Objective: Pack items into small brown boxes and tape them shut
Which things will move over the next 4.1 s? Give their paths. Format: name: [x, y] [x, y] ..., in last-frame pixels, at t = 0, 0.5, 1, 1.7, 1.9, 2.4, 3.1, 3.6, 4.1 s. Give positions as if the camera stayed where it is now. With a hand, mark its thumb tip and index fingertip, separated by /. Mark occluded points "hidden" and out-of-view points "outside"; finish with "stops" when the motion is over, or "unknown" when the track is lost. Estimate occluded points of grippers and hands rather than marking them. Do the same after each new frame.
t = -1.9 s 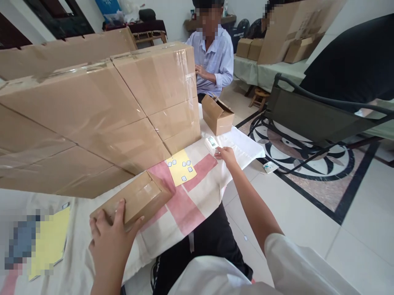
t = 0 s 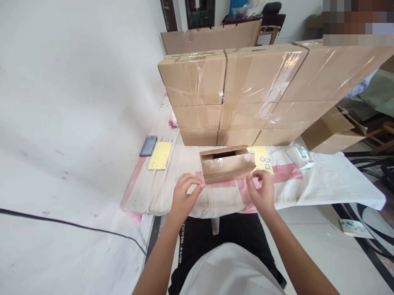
strip of clear tape: [226, 182] [232, 159] [231, 158] [226, 154] [221, 159] stops
left hand: [204, 183]/[203, 187] [226, 161]/[225, 162] [227, 159]/[225, 159] [223, 152]/[215, 150] [185, 145]/[183, 145] [152, 157]/[147, 151] stops
right hand: [245, 177]/[247, 172] [239, 161]/[233, 153] stops

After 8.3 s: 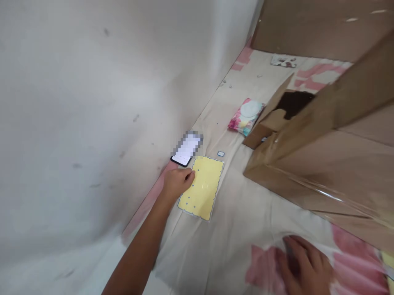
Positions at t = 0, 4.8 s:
small brown box with notched flaps: [277, 115] [311, 239]
pink wet wipes pack: [246, 116] outside
left hand: [192, 172]/[186, 182] outside/[371, 279]

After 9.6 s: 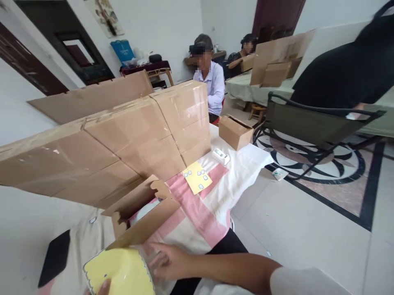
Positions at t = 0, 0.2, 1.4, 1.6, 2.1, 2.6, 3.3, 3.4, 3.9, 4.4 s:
mostly empty yellow sticker sheet: hidden [150, 268] [205, 174] [205, 174] [208, 175] [211, 175] [206, 172] stops
right hand: [152, 280]/[148, 245] [174, 276]/[170, 261] [221, 177]/[220, 174] [222, 176]/[220, 173] [222, 177]/[221, 173] [223, 177]/[222, 174] [224, 177]/[223, 174] [227, 177]/[225, 174] [176, 198]/[169, 188] [164, 198]/[158, 174]

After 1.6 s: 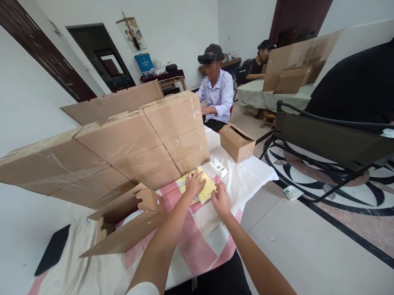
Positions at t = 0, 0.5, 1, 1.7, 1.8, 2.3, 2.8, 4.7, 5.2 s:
small brown box with notched flaps: [126, 221] [126, 221] [126, 221] [126, 221] [126, 221] [129, 221] [134, 218] [146, 218] [143, 219]
left hand: [205, 179]/[203, 172] [207, 179]/[205, 171] [208, 176]/[205, 169] [195, 182]/[199, 173] [176, 212]/[181, 202] [101, 242]/[78, 236] [103, 234]/[92, 217] [114, 224]/[112, 212] [114, 224]/[112, 213]
right hand: [214, 191]/[214, 186] [215, 191]/[215, 187] [216, 192]/[215, 188] [216, 192]/[216, 188] [219, 192]/[218, 189] [156, 211]/[151, 199] [149, 208]/[146, 182] unknown

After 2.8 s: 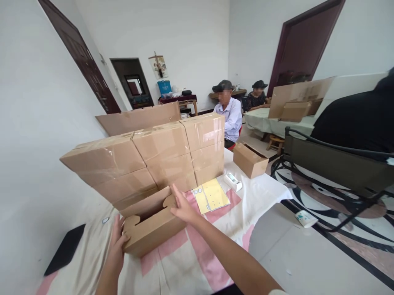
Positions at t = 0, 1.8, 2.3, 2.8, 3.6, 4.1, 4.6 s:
small brown box with notched flaps: [153, 222] [164, 224] [161, 225] stops
left hand: [128, 232]/[118, 215] [142, 222]/[136, 212] [142, 222]/[136, 213] stops

